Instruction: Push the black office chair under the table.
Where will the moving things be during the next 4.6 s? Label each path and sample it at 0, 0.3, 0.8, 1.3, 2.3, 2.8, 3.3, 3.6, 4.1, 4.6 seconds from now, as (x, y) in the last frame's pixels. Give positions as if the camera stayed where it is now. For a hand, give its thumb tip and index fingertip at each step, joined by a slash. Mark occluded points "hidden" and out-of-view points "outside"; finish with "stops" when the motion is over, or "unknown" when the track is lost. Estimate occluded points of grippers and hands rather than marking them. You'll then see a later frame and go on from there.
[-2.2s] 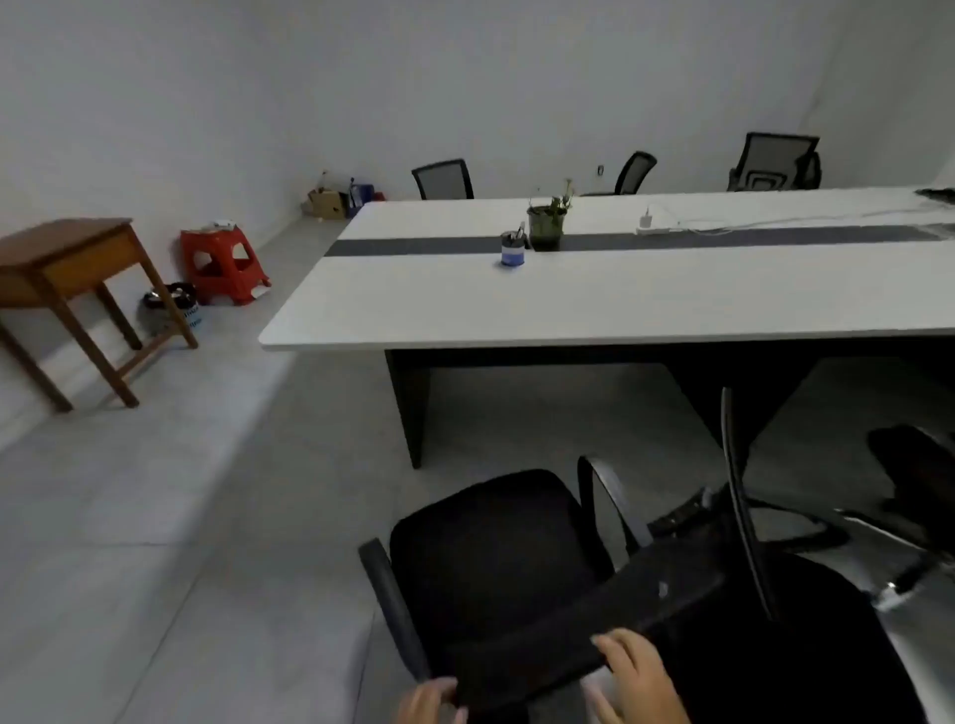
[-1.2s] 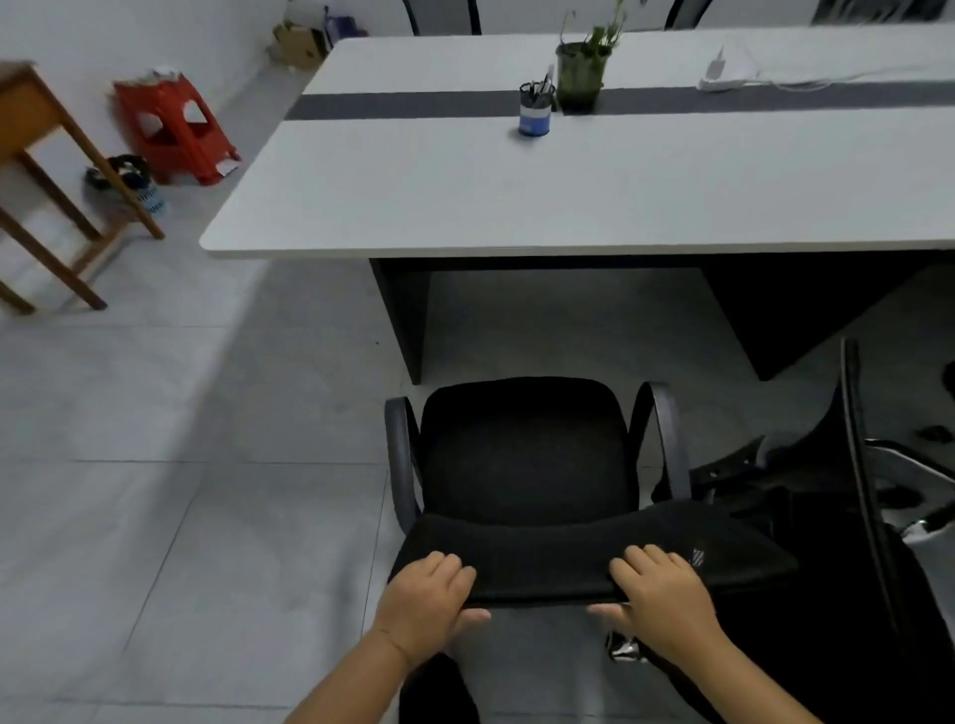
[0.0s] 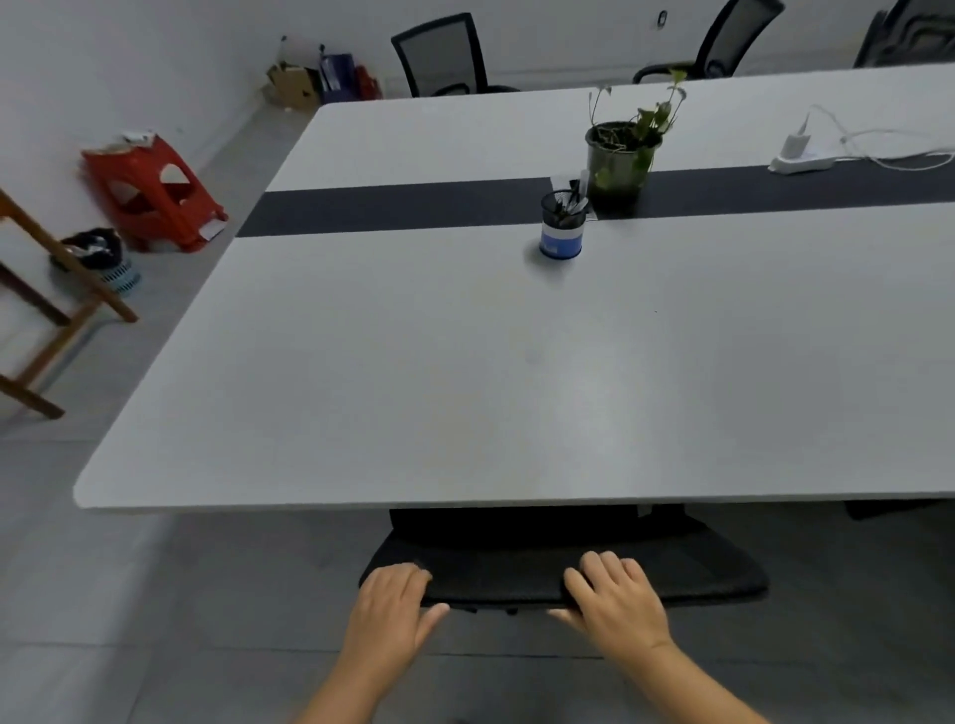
left hand: (441, 586)/(424, 584) (430, 555)/(413, 551) (438, 566)/(433, 591) outside unknown
right hand: (543, 588)/(581, 577) (527, 565)/(559, 554) (535, 598)/(570, 583) outside unknown

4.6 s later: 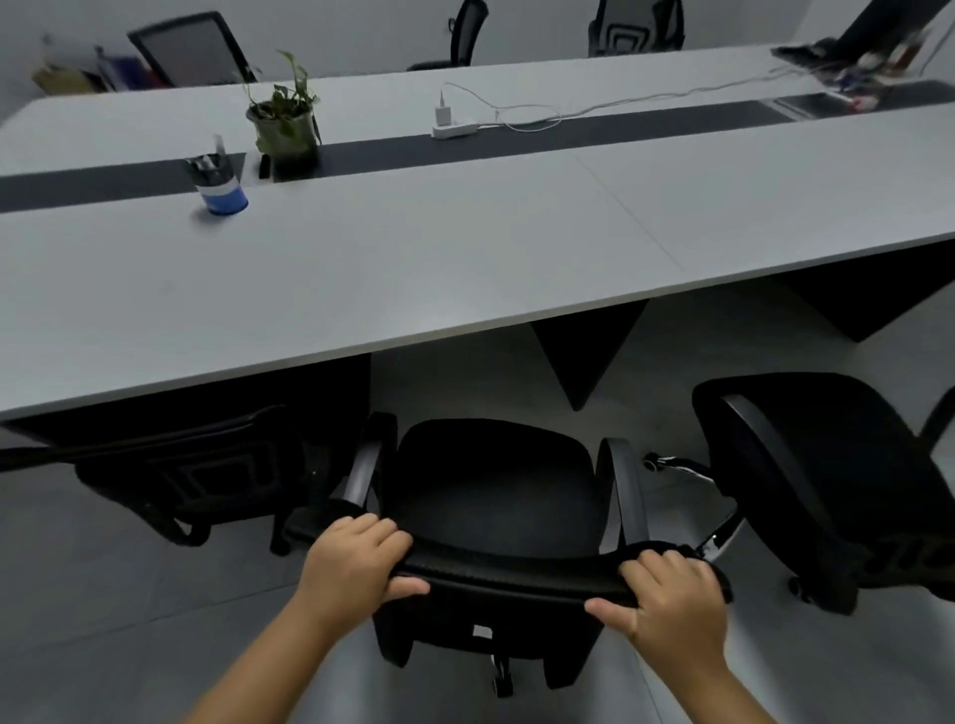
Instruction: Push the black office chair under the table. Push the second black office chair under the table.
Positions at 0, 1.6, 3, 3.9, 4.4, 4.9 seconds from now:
black mesh office chair: (492, 545) (561, 366) hidden hidden (566, 383) (566, 383)
black mesh office chair: (843, 478) (843, 478) (843, 478) (843, 478) (843, 478) (827, 494)
left hand: (438, 562)/(401, 543) (565, 290)/(533, 302) outside outside outside outside
right hand: (590, 575)/(633, 588) (647, 266)/(660, 286) outside outside outside outside

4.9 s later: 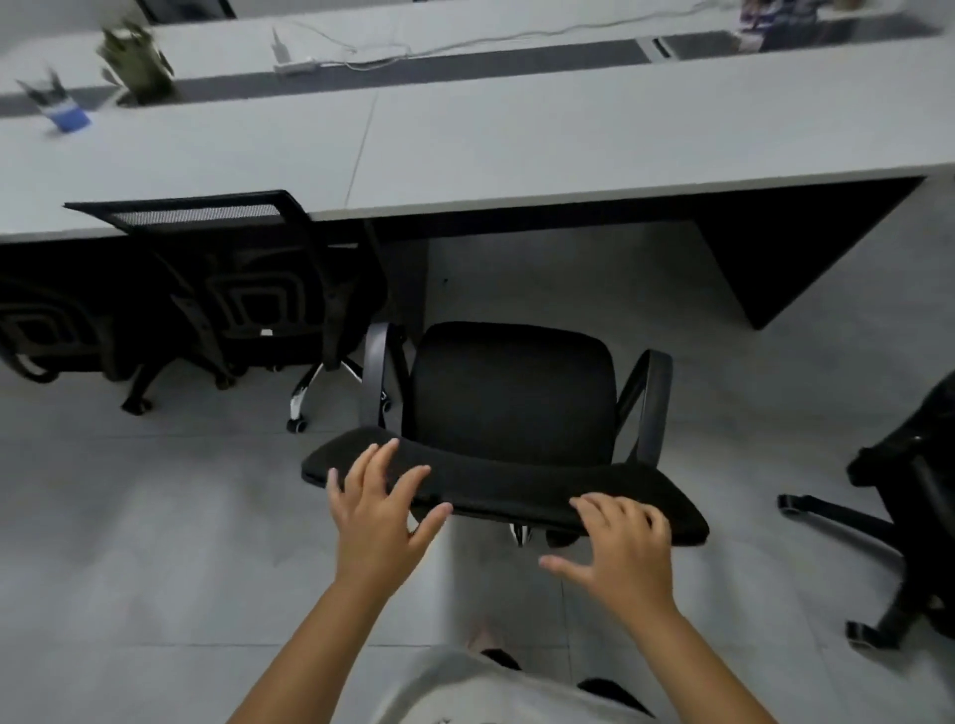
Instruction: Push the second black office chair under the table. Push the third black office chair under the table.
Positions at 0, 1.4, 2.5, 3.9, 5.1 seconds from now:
black mesh office chair: (507, 440) (518, 371) (542, 308) (505, 281) hidden
left hand: (443, 484)/(423, 479) (466, 337)/(441, 334) (505, 234)/(490, 225) (487, 181)/(480, 198) (807, 398)/(822, 404)
right hand: (548, 519)/(574, 523) (537, 324)/(579, 352) (578, 207)/(609, 227) (548, 195)/(563, 207) (779, 495)/(805, 493)

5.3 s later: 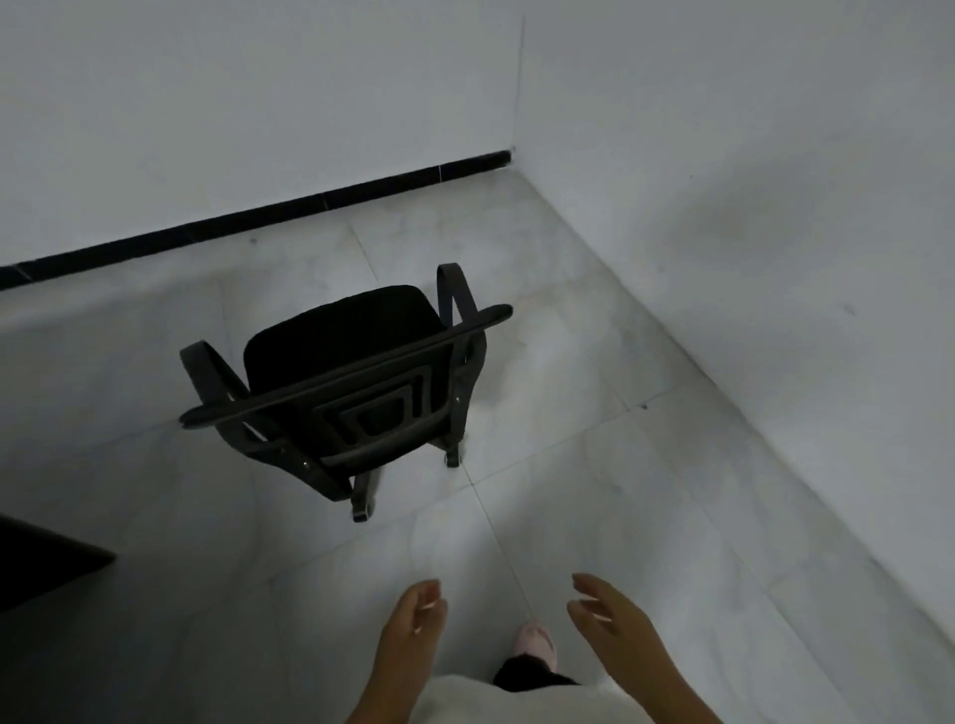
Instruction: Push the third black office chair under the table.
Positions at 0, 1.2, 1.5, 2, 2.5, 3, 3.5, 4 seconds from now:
black mesh office chair: (355, 388) (391, 324) (394, 297) (382, 264) (382, 242) (420, 279) (446, 325) (401, 402)
left hand: (440, 602)/(442, 585) (440, 293)/(426, 313) (425, 255)/(397, 267) (436, 188)/(402, 226) (428, 163)/(431, 212) (507, 172)/(523, 215) (583, 263)/(572, 259) (538, 332)/(526, 332)
right hand: (567, 604)/(564, 574) (479, 216)/(492, 231) (461, 213)/(470, 222) (451, 170)/(457, 182) (449, 140)/(451, 151) (473, 148)/(464, 149) (500, 182)/(495, 191) (458, 253)/(442, 247)

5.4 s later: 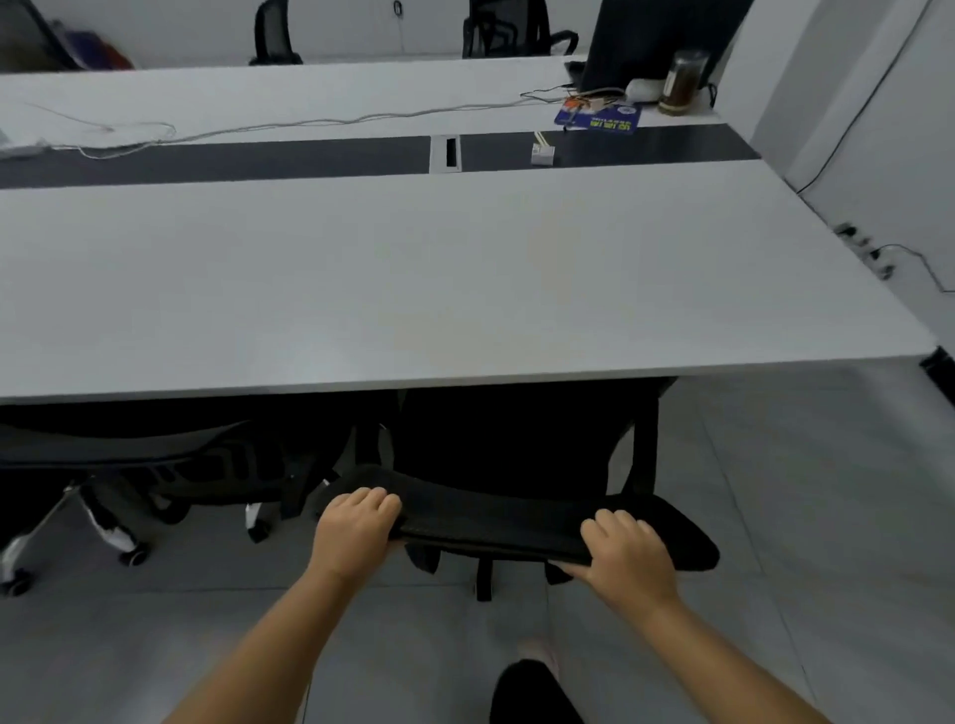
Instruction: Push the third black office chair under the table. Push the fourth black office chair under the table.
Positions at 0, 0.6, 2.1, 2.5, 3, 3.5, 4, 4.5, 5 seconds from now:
black mesh office chair: (515, 478) (540, 393) (463, 473) stops
left hand: (391, 531)/(391, 510) (450, 447)/(450, 415) (625, 438)/(630, 431) (809, 517)/(834, 512) outside outside (916, 151)/(922, 143) (820, 77)/(819, 76) (735, 38)/(737, 31)
right hand: (552, 549)/(598, 556) (588, 388)/(627, 405) (690, 423)/(661, 428) outside outside outside outside (874, 83)/(869, 83) (778, 25)/(778, 22)

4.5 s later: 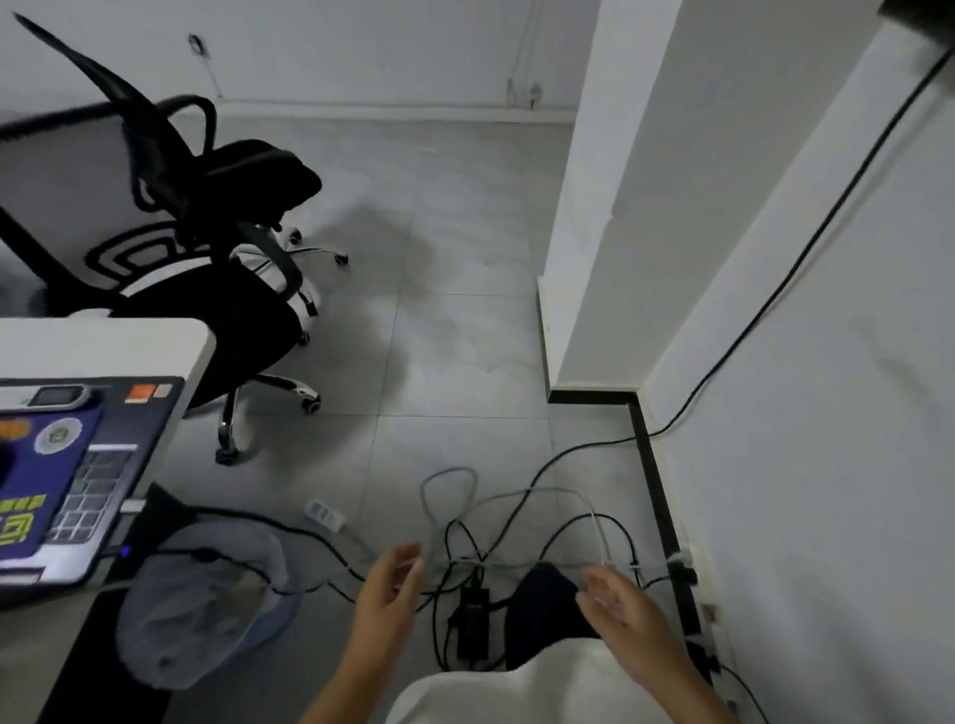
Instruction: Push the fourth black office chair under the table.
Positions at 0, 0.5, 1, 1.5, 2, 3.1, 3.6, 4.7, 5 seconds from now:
black mesh office chair: (164, 291) (164, 291) (164, 291) (164, 291) (164, 291) (148, 293) (177, 292) (105, 317) (61, 321)
left hand: (421, 563)/(424, 550) (400, 279)/(400, 266) (331, 216)/(330, 208) (267, 158)/(263, 153) (187, 127)/(178, 113) (99, 110)/(71, 119) (171, 124)/(128, 118) (53, 133)/(88, 169) outside/(36, 163)
right hand: (573, 594)/(572, 573) (485, 264)/(494, 249) (423, 204)/(409, 181) (319, 131)/(317, 127) (183, 83)/(173, 88) (88, 78)/(65, 65) (117, 127)/(85, 121) (26, 136)/(27, 148) outside

